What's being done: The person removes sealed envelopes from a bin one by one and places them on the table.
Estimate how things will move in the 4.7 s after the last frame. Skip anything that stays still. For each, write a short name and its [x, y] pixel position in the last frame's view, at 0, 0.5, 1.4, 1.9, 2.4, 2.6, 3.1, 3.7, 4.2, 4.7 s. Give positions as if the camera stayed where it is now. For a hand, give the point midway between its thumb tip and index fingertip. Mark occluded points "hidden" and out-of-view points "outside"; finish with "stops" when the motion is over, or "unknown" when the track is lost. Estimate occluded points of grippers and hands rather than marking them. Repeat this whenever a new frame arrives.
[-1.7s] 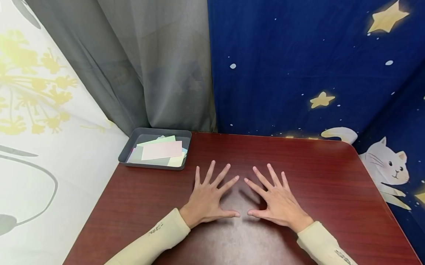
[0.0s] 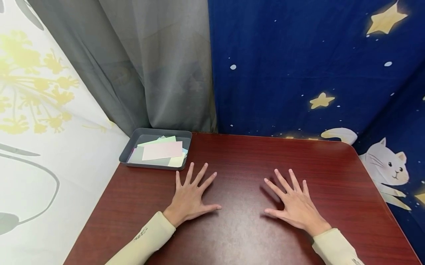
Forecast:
dark gray plastic tray: [157, 149] [157, 149] [157, 149] [157, 149] [157, 149] [157, 149] [157, 150] [161, 151] [168, 156] [180, 159]
left hand: [214, 190] [213, 186] [181, 154] [148, 146] [130, 147] [125, 150] [121, 154] [123, 157] [131, 160] [143, 162]
right hand: [261, 196] [259, 192] [231, 181] [205, 173] [188, 173] [182, 174] [178, 175] [182, 175] [191, 180] [200, 182]

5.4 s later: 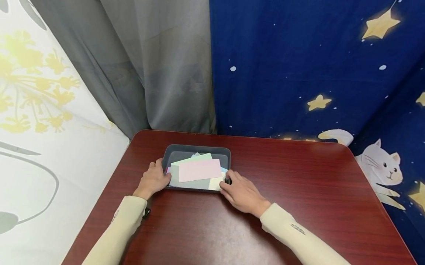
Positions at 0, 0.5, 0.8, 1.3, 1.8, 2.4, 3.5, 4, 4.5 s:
dark gray plastic tray: [197, 169] [209, 176] [216, 179] [227, 185] [235, 190] [239, 195] stops
pale pink envelope: [200, 170] [200, 170] [200, 170] [200, 170] [200, 170] [200, 170] [200, 170] [244, 194] [240, 193]
left hand: [161, 167] [172, 172] [180, 177] [190, 183] [197, 188] [199, 193] [198, 184] stops
right hand: [219, 191] [234, 200] [243, 205] [257, 212] [265, 218] [270, 224] [245, 194] [233, 200] [232, 201]

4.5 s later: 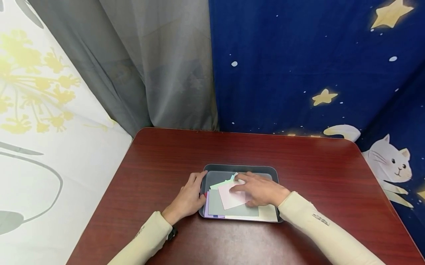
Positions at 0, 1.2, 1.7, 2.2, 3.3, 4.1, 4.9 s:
pale pink envelope: [242, 194] [243, 186] [252, 175] [260, 163] [282, 158] [287, 158] [286, 158]
right hand: [235, 199] [237, 192] [243, 180] [254, 168] [274, 156] stops

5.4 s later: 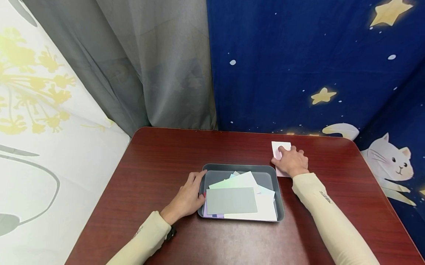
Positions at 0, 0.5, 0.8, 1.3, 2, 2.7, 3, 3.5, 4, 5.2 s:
gray envelope: [232, 200] [232, 200] [232, 200] [232, 200] [232, 200] [232, 200] [232, 200] [232, 199] [232, 199] [238, 188]
right hand: [274, 154] [274, 154] [274, 154] [271, 160] [253, 171] [235, 200] [230, 207] [231, 209] [230, 207] [237, 196]

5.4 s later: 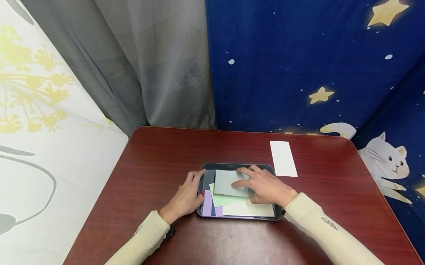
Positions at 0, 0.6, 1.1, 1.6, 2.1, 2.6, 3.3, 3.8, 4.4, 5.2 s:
gray envelope: [239, 183] [246, 174] [251, 170] [256, 165] [262, 160] [268, 156] [273, 155] [278, 154] [286, 154] [296, 153]
right hand: [238, 192] [246, 182] [251, 179] [255, 174] [261, 169] [265, 164] [270, 162] [275, 161] [283, 162] [291, 160]

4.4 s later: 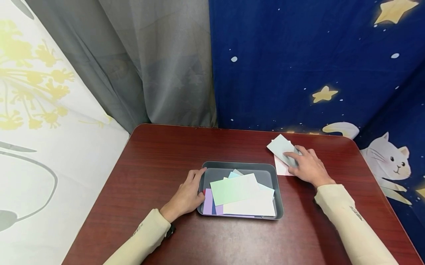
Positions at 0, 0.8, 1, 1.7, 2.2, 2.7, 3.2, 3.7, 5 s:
gray envelope: [288, 154] [298, 153] [301, 153] [309, 155] stops
right hand: [285, 161] [293, 159] [295, 158] [299, 157] [301, 159] [301, 159] [300, 158] [294, 155] [247, 168]

